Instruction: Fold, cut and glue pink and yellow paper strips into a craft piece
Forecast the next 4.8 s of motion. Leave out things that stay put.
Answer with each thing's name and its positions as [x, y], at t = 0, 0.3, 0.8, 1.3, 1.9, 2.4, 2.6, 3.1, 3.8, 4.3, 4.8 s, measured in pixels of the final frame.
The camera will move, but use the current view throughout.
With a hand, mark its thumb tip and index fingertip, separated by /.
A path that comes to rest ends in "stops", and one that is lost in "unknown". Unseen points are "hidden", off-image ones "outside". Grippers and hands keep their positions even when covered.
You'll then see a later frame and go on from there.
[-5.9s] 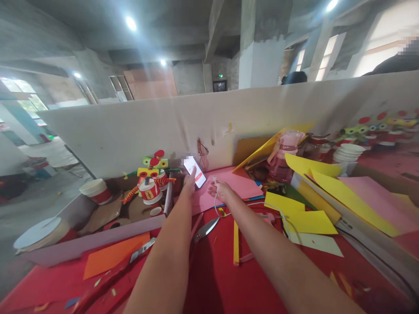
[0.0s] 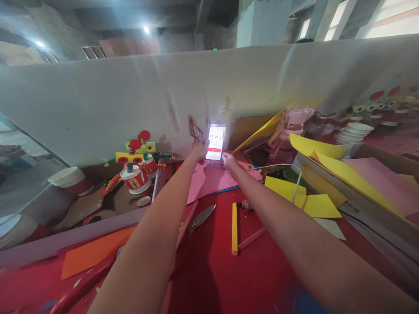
white charging cable: [278, 166] [278, 165] [278, 164] [293, 184] stops
pink paper strip: [187, 223] [187, 223] [187, 223] [187, 223] [191, 216] [190, 210] [199, 214] [211, 233] [190, 231] [185, 230] [190, 228]
yellow paper strip: [234, 228] [234, 228] [234, 228] [234, 228] [234, 228] [234, 228] [234, 228] [234, 228] [236, 236] outside outside
pink glue gun: [247, 206] [247, 206] [247, 206] [247, 206] [247, 206] [247, 206] [247, 206] [247, 206] [247, 206] [262, 206] [256, 205]
left hand: [211, 139]/[208, 146] [211, 141]/[210, 147] [208, 143]/[205, 147] [193, 172]/[195, 166] [181, 231]/[184, 229] [174, 232]/[178, 232] [190, 241]/[193, 244] [214, 263]/[205, 276] [194, 244]/[191, 251] [191, 240]/[189, 249] [195, 242]/[192, 249]
right hand: [218, 153]/[216, 153] [219, 152]/[216, 151] [221, 152]/[219, 149] [214, 183]/[208, 178] [194, 256]/[197, 265] [201, 250]/[201, 258] [209, 242]/[205, 231] [211, 245]/[212, 246] [228, 241]/[229, 236] [272, 221]/[272, 208] [267, 218]/[263, 204]

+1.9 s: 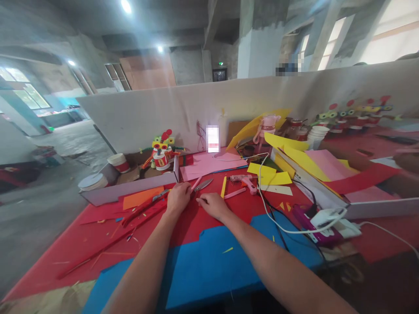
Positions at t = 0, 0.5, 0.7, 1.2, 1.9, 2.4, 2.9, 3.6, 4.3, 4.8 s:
pink paper strip: [196, 184] [196, 180] [201, 178] [208, 186] [195, 187] [193, 187] [196, 186] [205, 185] [212, 184] [208, 185]
yellow paper strip: [224, 187] [224, 187] [224, 187] [224, 187] [221, 186] [205, 201] stops
pink glue gun: [247, 181] [247, 181] [247, 181] [247, 181] [247, 181] [243, 179] [238, 177] [241, 179] stops
left hand: [190, 188]/[192, 189] [186, 189]/[188, 191] [195, 188]/[197, 192] [208, 193]/[203, 203] [198, 187]/[196, 194] [196, 186]/[195, 194] [198, 187]/[197, 195] [206, 192]/[204, 200] [207, 194]/[203, 200] [200, 191]/[197, 199]
right hand: [197, 198]/[199, 205] [202, 191]/[202, 198] [206, 184]/[204, 184] [206, 183]/[208, 189] [218, 195]/[219, 193] [247, 185]/[249, 179] [245, 185]/[244, 178] [203, 188]/[203, 193] [208, 185]/[211, 190] [221, 176]/[221, 181]

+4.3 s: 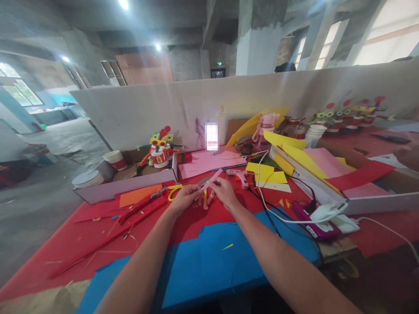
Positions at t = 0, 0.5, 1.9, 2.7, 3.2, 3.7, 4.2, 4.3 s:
pink paper strip: [211, 181] [207, 182] [200, 170] [218, 175] [210, 176] [213, 186] [194, 182] [194, 181]
yellow paper strip: [205, 198] [205, 198] [180, 167] [218, 180] [188, 179] [191, 176] [212, 171] [212, 171]
left hand: [206, 191]/[202, 197] [199, 187]/[196, 196] [191, 182]/[185, 187] [209, 189]/[201, 190] [203, 187]/[200, 193] [205, 186]/[199, 193] [204, 189]/[203, 188] [205, 189]/[203, 188]
right hand: [207, 181]/[210, 187] [220, 173]/[220, 178] [207, 182]/[209, 182] [208, 180]/[207, 190] [202, 186]/[202, 189] [204, 186]/[205, 188] [206, 185]/[209, 184] [205, 186]/[208, 185]

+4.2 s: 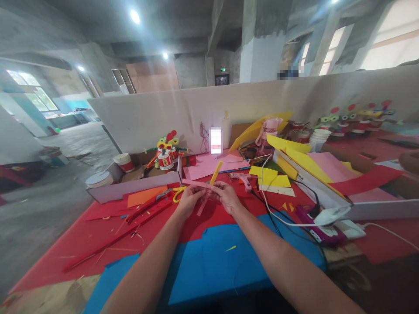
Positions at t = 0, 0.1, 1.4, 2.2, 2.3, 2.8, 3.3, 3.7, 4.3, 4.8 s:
pink paper strip: [198, 184] [198, 182] [198, 180] [198, 177] [201, 180] [209, 178] [212, 177] [215, 177] [216, 177] [222, 180]
yellow paper strip: [216, 173] [217, 173] [221, 184] [219, 184] [213, 191] [195, 189] [192, 187] [192, 187] [196, 180] [202, 174]
right hand: [210, 187]/[213, 186] [210, 187]/[213, 187] [204, 190]/[206, 191] [208, 188]/[209, 188] stops

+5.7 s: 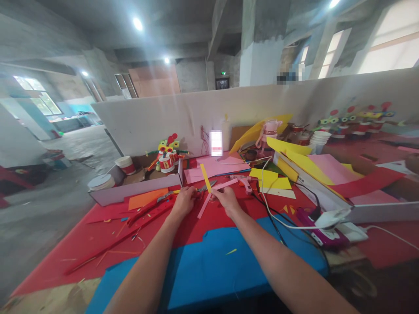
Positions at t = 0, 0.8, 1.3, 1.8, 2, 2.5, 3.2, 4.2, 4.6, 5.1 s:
pink paper strip: [225, 184] [222, 185] [215, 185] [222, 185] [223, 185] [210, 183] [220, 190] [210, 198] [200, 199] [196, 192]
yellow paper strip: [206, 177] [201, 179] [198, 177] [201, 178] [203, 178] [193, 177] [203, 178] [203, 177] [206, 178] [208, 176]
left hand: [192, 198]/[197, 196] [210, 190]/[205, 196] [206, 189]/[201, 195] [209, 190]/[204, 196] [211, 191]/[204, 197] [203, 189]/[197, 194] [209, 191]/[205, 195] [208, 190]/[205, 193] [210, 192]/[209, 194] [209, 191]/[207, 191]
right hand: [210, 189]/[212, 193] [208, 189]/[210, 197] [222, 179]/[223, 184] [206, 187]/[211, 196] [211, 185]/[217, 196] [238, 171]/[237, 182] [209, 191]/[210, 191] stops

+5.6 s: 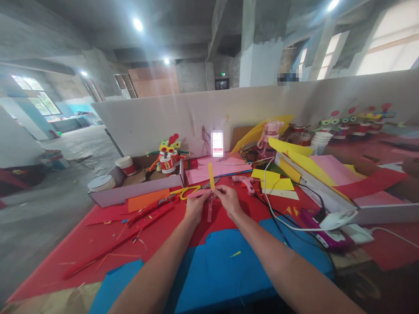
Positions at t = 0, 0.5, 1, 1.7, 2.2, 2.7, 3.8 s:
pink paper strip: [199, 193] [198, 193] [199, 192] [203, 187] [207, 185] [205, 181] [199, 179]
yellow paper strip: [211, 176] [212, 177] [214, 177] [222, 182] [225, 187] [224, 190] [217, 181]
right hand: [212, 189]/[212, 191] [211, 191]/[211, 191] [212, 191]/[211, 193] [211, 191]/[214, 195] [211, 191]/[211, 193] [210, 190]/[212, 193] [224, 180]/[220, 181]

